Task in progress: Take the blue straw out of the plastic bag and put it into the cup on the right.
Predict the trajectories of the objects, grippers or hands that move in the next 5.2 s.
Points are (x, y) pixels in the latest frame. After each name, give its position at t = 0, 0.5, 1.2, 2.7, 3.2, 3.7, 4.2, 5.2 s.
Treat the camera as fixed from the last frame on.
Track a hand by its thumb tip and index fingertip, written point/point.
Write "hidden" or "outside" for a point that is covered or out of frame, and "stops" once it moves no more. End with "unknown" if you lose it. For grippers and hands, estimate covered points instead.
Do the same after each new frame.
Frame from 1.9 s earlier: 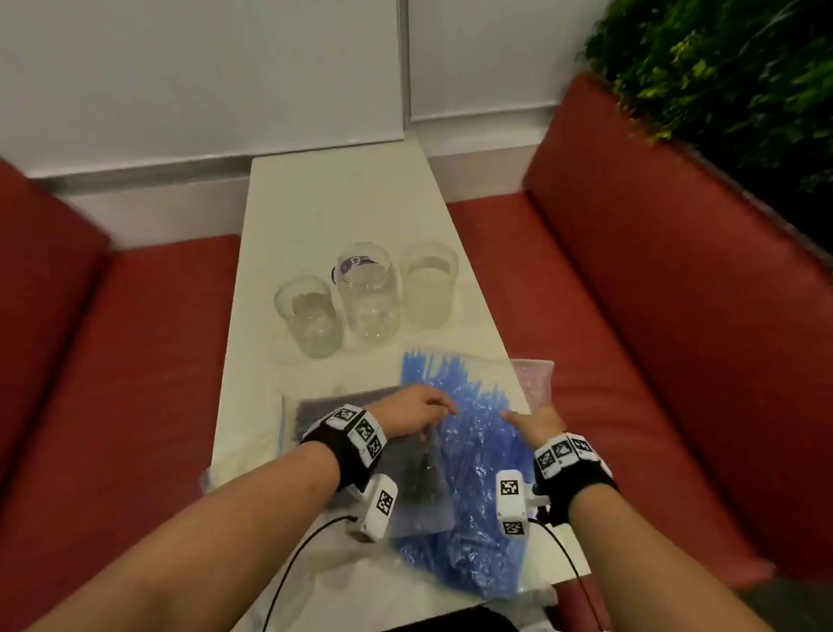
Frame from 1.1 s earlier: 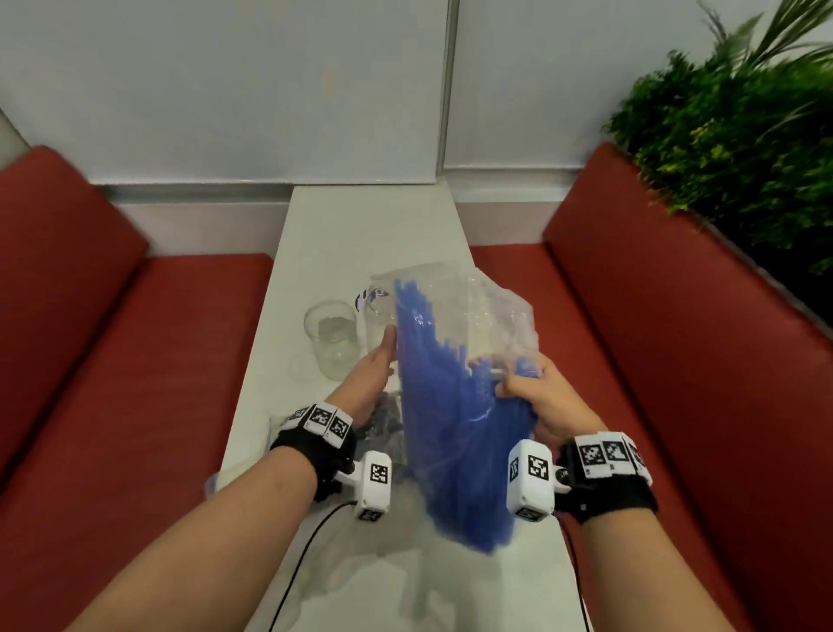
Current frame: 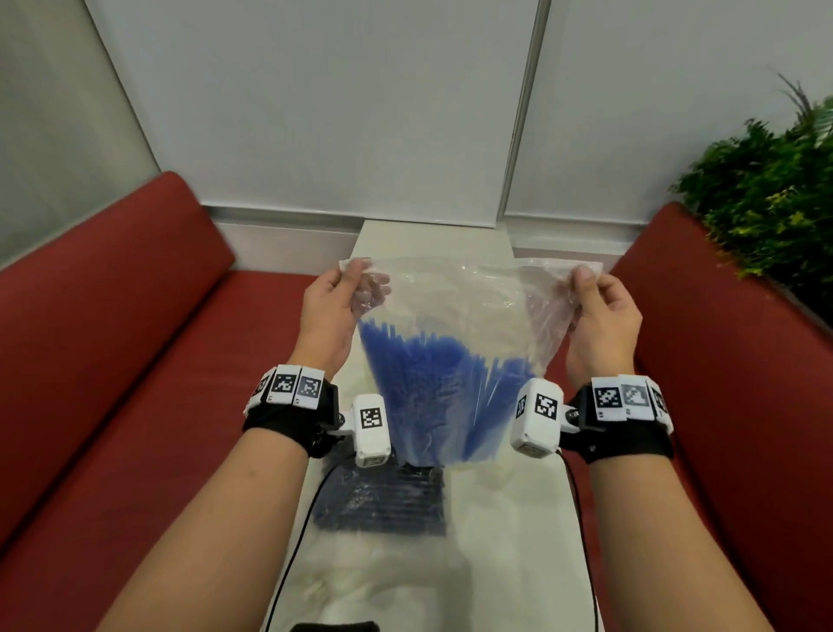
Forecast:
clear plastic bag of blue straws: (452, 365) (457, 378) (462, 382) (465, 396) (475, 397) (460, 434) (467, 384) (477, 421)
left hand: (361, 262)/(371, 268) (424, 290)/(443, 288) (382, 265)/(394, 271) (454, 289)/(467, 308) (420, 314)/(421, 310) (487, 376)/(466, 382) (424, 336)/(437, 334) (440, 366)/(444, 385)
right hand: (579, 270)/(575, 278) (432, 269)/(424, 266) (505, 284)/(505, 289) (463, 303)/(466, 305) (528, 355)/(520, 362) (494, 315)/(481, 329) (515, 421)/(529, 430) (497, 375)/(477, 391)

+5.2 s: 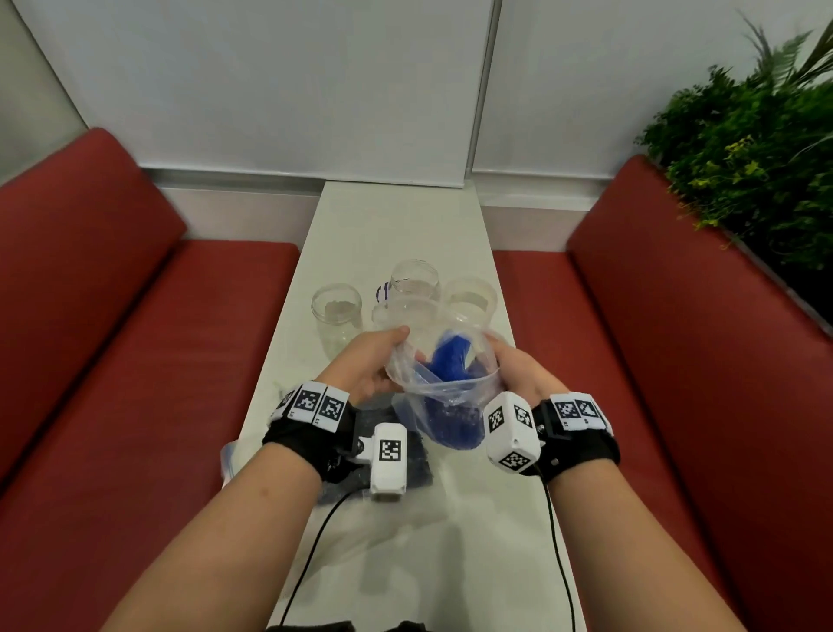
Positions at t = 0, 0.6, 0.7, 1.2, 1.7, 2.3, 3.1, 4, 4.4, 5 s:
clear plastic bag of blue straws: (446, 382) (438, 392) (444, 386) (465, 368) (473, 389) (467, 403) (466, 396) (463, 388) (470, 390) (472, 397)
left hand: (408, 329)/(413, 348) (414, 311)/(421, 346) (423, 297)/(430, 330) (432, 361)/(438, 361) (474, 335)/(494, 358) (434, 355)/(447, 374) (489, 389)/(487, 397) (458, 425)/(477, 422) (479, 420)/(491, 405) (431, 415)/(455, 409)
right hand: (466, 335)/(447, 352) (443, 331)/(441, 357) (458, 327)/(459, 352) (497, 379)/(485, 363) (492, 366)/(486, 343) (501, 371)/(491, 367) (469, 425)/(462, 368) (470, 441)/(464, 380) (459, 459)/(461, 393) (504, 358)/(510, 348)

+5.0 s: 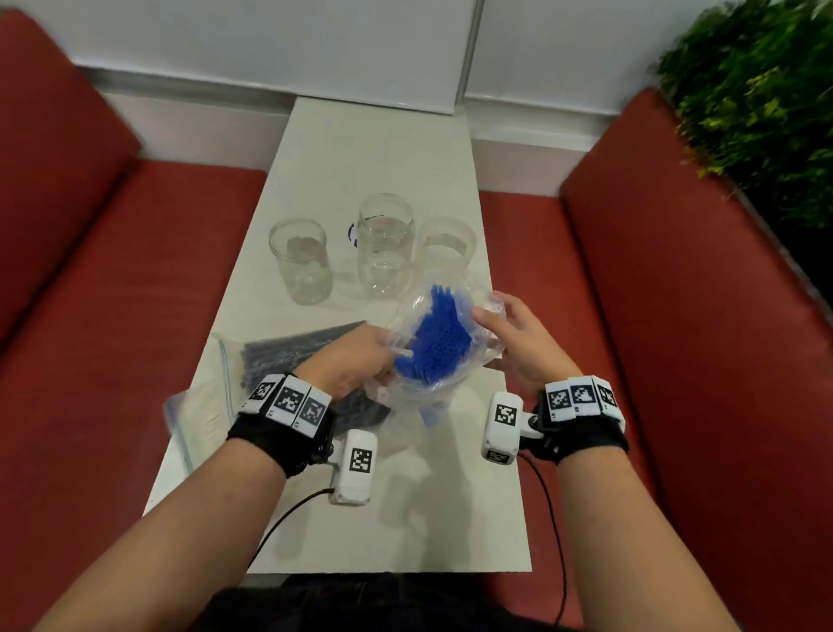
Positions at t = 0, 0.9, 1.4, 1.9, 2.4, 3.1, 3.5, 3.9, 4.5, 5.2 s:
clear plastic bag of blue straws: (435, 349) (453, 347) (449, 352) (433, 372) (412, 350) (408, 345) (400, 342) (394, 346) (402, 344) (404, 343)
bunch of blue straws: hidden hidden hidden hidden hidden (438, 317) (443, 280) (434, 294) (505, 107) (436, 239)
left hand: (390, 367)/(416, 361) (433, 287)/(442, 304) (424, 319)/(437, 334) (405, 335)/(413, 347) (364, 303)/(405, 325) (372, 305)/(382, 303) (361, 302)/(372, 298) (355, 305)/(365, 302) (361, 294)/(373, 297) (364, 297)/(376, 296)
right hand: (470, 310)/(481, 298) (484, 294)/(465, 319) (488, 328)/(480, 332) (482, 359)/(463, 291) (424, 330)/(432, 310) (431, 337)/(433, 312) (421, 293)/(429, 285) (417, 309)/(416, 311) (488, 93)/(492, 92) (437, 239)/(446, 219)

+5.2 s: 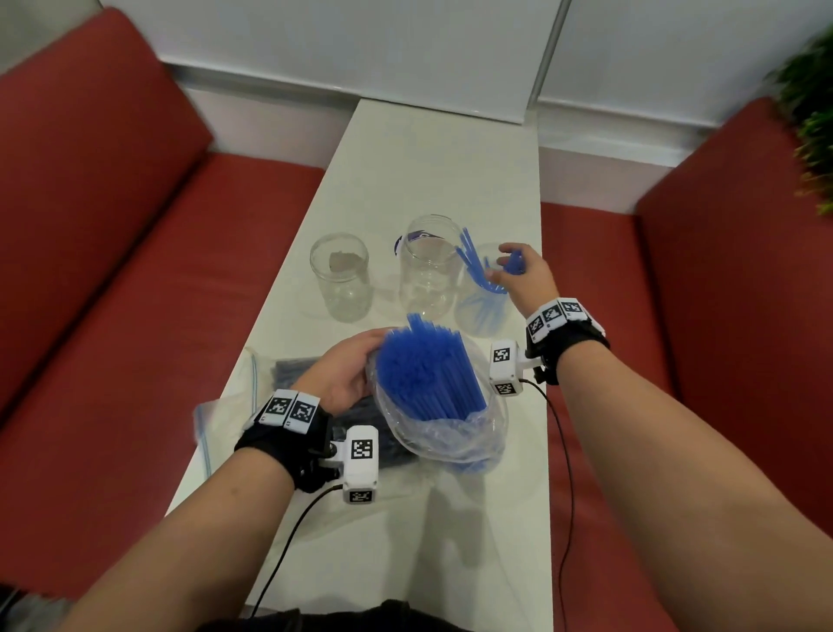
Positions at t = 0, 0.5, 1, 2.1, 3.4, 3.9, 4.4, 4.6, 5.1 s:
clear plastic bag of blue straws: (435, 391) (435, 394) (424, 404) (432, 389) (432, 395) (421, 402) stops
bunch of blue straws: hidden hidden hidden (501, 326) (492, 284) hidden hidden hidden hidden
single blue straw: hidden hidden hidden hidden hidden (478, 364) (478, 364) (473, 350) (461, 311)
left hand: (397, 336)/(411, 333) (396, 342)/(409, 342) (401, 350)/(412, 347) (395, 340)/(408, 330) (393, 342)/(409, 331) (379, 348)/(395, 341) (384, 350)/(396, 343) (382, 351)/(395, 344) (395, 339)/(406, 334)
right hand: (486, 273)/(499, 251) (495, 334)/(500, 302) (460, 398)/(456, 372) (494, 283)/(488, 283) (552, 271)/(546, 262) (499, 385)/(500, 367) (471, 369)/(471, 358) (471, 370)/(476, 367) (489, 343)/(481, 345)

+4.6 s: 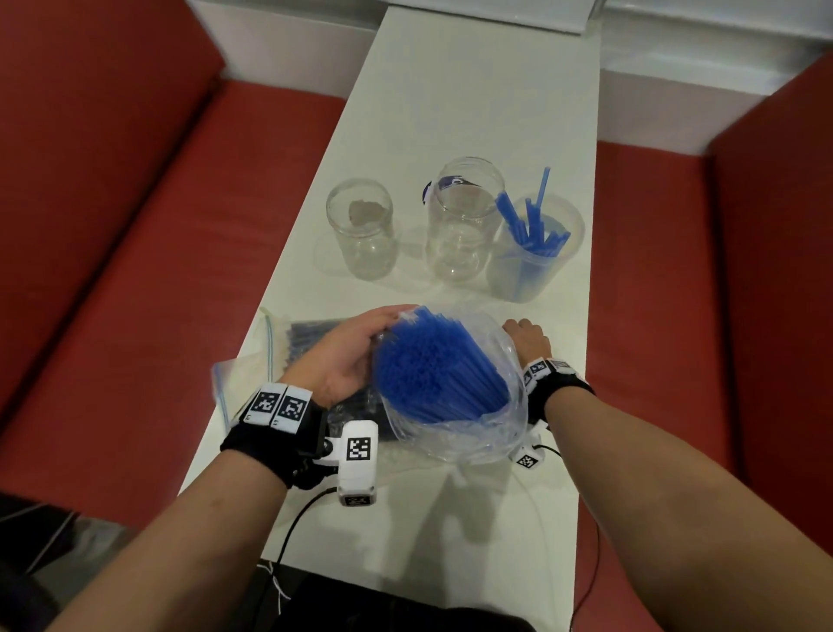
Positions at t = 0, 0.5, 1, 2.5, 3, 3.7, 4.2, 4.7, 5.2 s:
clear plastic bag of blue straws: (445, 381) (451, 378) (462, 380) (462, 378) (460, 374) (457, 371) (469, 374) stops
single blue straw: (508, 319) (498, 276) (555, 258) (516, 350) (526, 330) (504, 274) hidden hidden hidden
bunch of blue straws: hidden hidden hidden hidden (511, 345) (504, 328) (792, 21) (545, 239) hidden
left hand: (406, 323)/(421, 314) (421, 310)/(434, 303) (438, 314)/(452, 308) (437, 319)/(454, 307) (431, 318)/(451, 304) (428, 313)/(445, 300) stops
right hand: (503, 339)/(508, 335) (528, 315)/(518, 316) (532, 303)/(528, 291) (499, 374)/(507, 356) (498, 354)/(508, 346) (485, 332)/(481, 333) outside (553, 197)/(566, 173) (557, 301)/(565, 256)

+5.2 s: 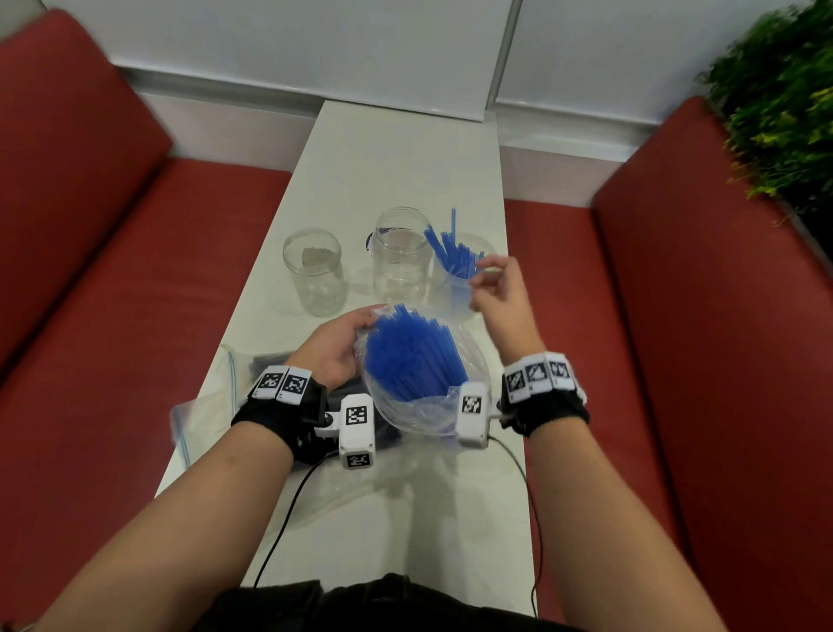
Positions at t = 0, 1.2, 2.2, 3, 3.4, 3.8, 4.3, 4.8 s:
clear plastic bag of blue straws: (418, 367) (400, 366) (416, 361) (415, 355) (414, 358) (419, 364) (398, 373) (376, 375)
bunch of blue straws: hidden hidden (551, 120) (461, 245) (451, 244) (451, 254) stops
left hand: (379, 321)/(394, 310) (361, 320)/(371, 310) (368, 308)/(380, 295) (379, 302)/(389, 290) (377, 304)/(388, 292) (377, 309)/(387, 297) (353, 329)/(359, 316) (327, 346)/(335, 333)
right hand: (476, 301)/(477, 267) (433, 359)/(434, 353) (550, 77)/(547, 85) (434, 259)/(483, 207) (438, 262)/(467, 226) (464, 285)/(462, 267) (437, 381)/(437, 345) (405, 386)/(406, 364)

